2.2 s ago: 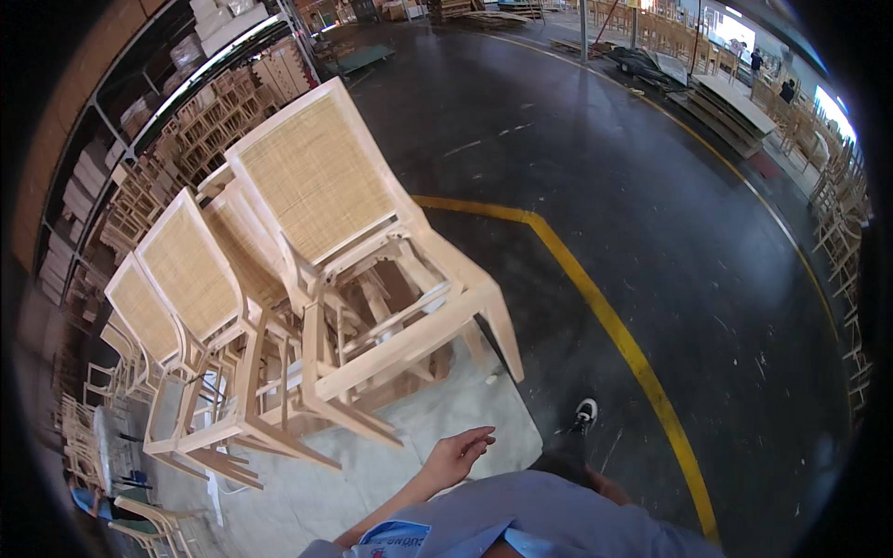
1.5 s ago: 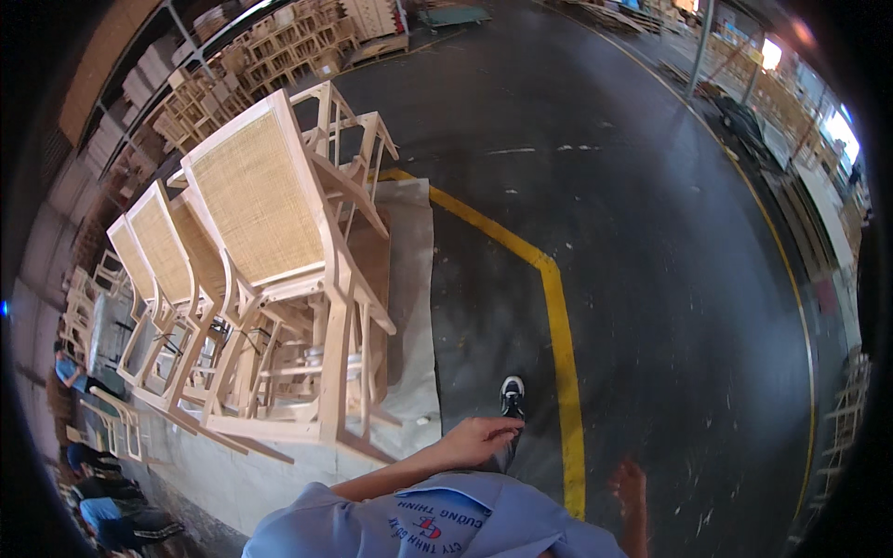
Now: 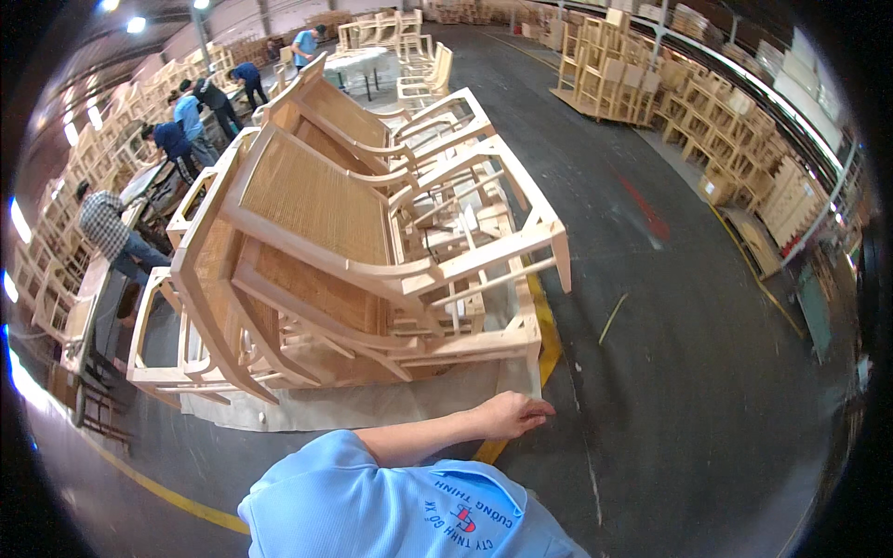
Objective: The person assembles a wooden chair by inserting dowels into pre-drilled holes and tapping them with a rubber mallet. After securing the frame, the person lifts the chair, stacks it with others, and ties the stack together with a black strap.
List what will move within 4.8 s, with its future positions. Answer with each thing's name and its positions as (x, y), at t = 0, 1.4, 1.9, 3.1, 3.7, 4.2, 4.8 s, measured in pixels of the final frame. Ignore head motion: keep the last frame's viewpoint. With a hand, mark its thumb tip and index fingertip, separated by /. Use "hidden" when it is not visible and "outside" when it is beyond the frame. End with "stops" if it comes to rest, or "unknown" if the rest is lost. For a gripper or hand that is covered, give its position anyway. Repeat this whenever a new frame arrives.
wooden chair with woven cane back: (391, 230) (391, 230) (403, 229) (402, 189) (393, 179) (387, 190) (386, 200)
left hand: (543, 420)/(549, 413) (537, 288)/(533, 294) (496, 261)/(486, 279) (513, 212)/(492, 224) (498, 206)/(481, 213) (479, 215)/(466, 222) (477, 241)/(464, 247)
right hand: (625, 538)/(622, 539) (585, 244)/(577, 245) (480, 142)/(467, 140) (494, 136)/(467, 133) (487, 129)/(462, 126) (475, 135)/(450, 134) (474, 142)/(451, 137)

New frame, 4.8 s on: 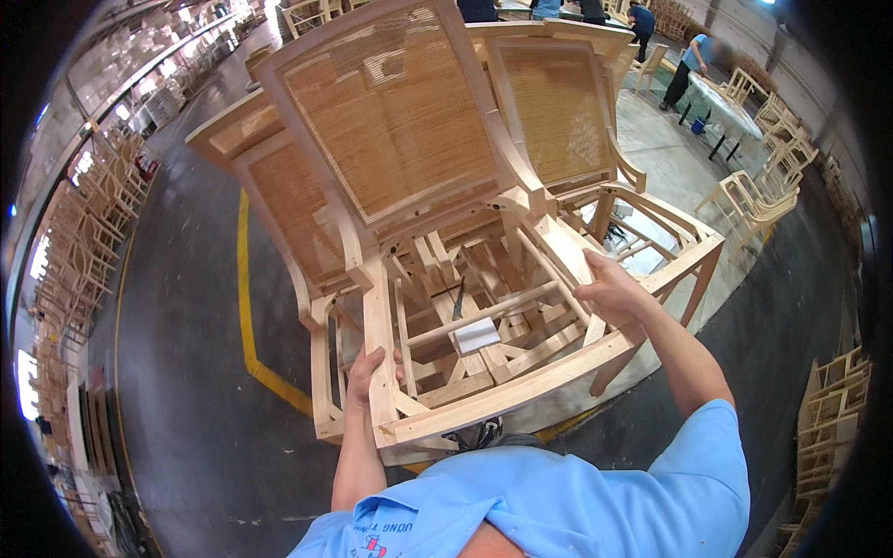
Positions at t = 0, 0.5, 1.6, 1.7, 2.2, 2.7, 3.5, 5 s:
wooden chair with woven cane back: (444, 223) (436, 235) (287, 261) (243, 292) (277, 293) (306, 282) (321, 287) (317, 304)
left hand: (381, 346)/(386, 334) (381, 356)/(385, 343) (223, 492)/(233, 444) (200, 512)/(206, 463) (221, 442)/(230, 413) (256, 398)/(264, 381) (278, 393)/(285, 381) (278, 405)/(282, 388)
right hand: (575, 290)/(579, 252) (571, 299)/(577, 257) (596, 434)/(611, 320) (553, 469)/(582, 358) (450, 417)/(452, 354) (429, 373)/(436, 329) (437, 356)/(451, 314) (444, 364)/(463, 323)

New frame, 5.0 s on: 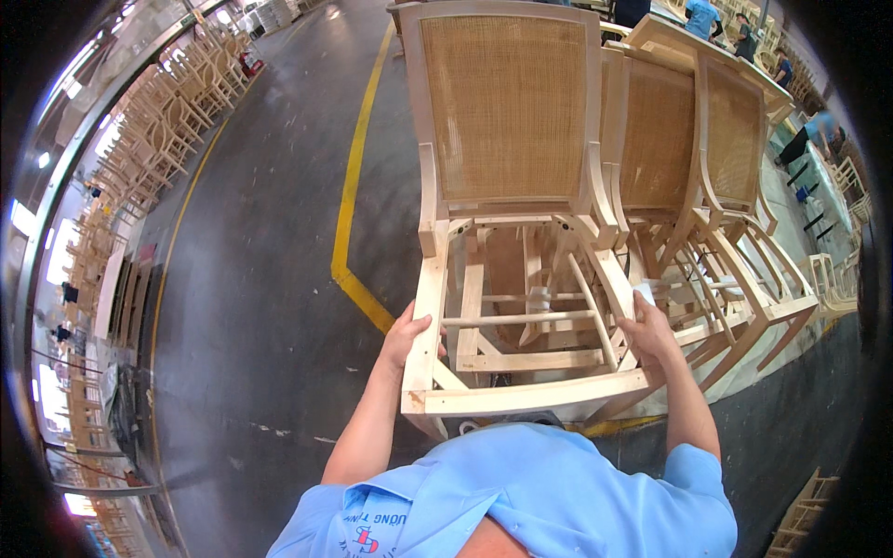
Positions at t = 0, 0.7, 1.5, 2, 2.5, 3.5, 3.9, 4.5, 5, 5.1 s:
wooden chair with woven cane back: (512, 220) (526, 234) (533, 231) (533, 231) (515, 234) (517, 230) (524, 234) (528, 229) (521, 228) (521, 228)
white foam pad: (643, 294) (643, 294) (650, 298) (687, 294) (513, 372) (470, 322) stops
left hand: (430, 316)/(434, 298) (419, 317)/(439, 309) (333, 390)/(342, 379) (494, 433)/(497, 416) (510, 391)/(525, 379) (510, 394)/(527, 387) (503, 397)/(519, 380) (536, 377)/(549, 368) (594, 403)/(595, 401) (648, 391)/(648, 389)
right hand: (620, 321)/(639, 289) (666, 329)/(680, 307) (672, 303)/(676, 300) (694, 298)/(689, 292) (527, 392)/(523, 387) (463, 333)/(468, 333) (504, 411)/(504, 398) (672, 456)/(672, 446) (746, 424)/(744, 416) (754, 409)/(751, 400)

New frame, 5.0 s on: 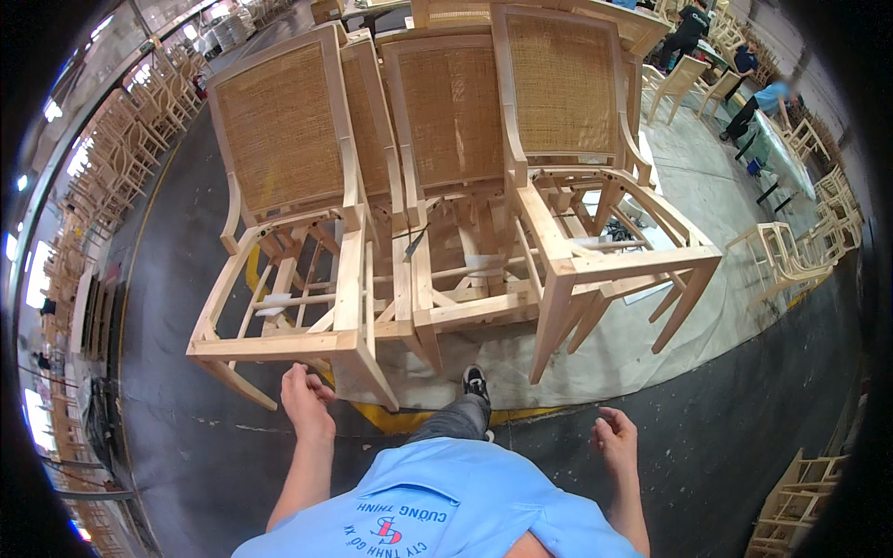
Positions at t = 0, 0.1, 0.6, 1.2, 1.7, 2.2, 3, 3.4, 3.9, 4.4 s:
wooden chair with woven cane back: (572, 173) (572, 173) (572, 173) (571, 171) (586, 158) (613, 138) (512, 144) (479, 141) (463, 136) (454, 144)
left hand: (297, 362)/(308, 363) (332, 353)/(341, 353) (514, 242)/(507, 239) (544, 224)/(521, 223) (547, 235)/(521, 223) (540, 289)/(494, 240) (435, 340)/(394, 295) (408, 306)/(381, 270) (390, 264)/(368, 244) (388, 261)/(368, 238)
right hand: (598, 421)/(599, 411) (606, 402)/(605, 390) (699, 205)/(697, 198) (639, 212)/(634, 207) (664, 214)/(658, 198) (717, 254)/(715, 222) (646, 256)/(641, 220) (612, 232)/(606, 201) (578, 213)/(573, 192) (562, 210)/(558, 190)

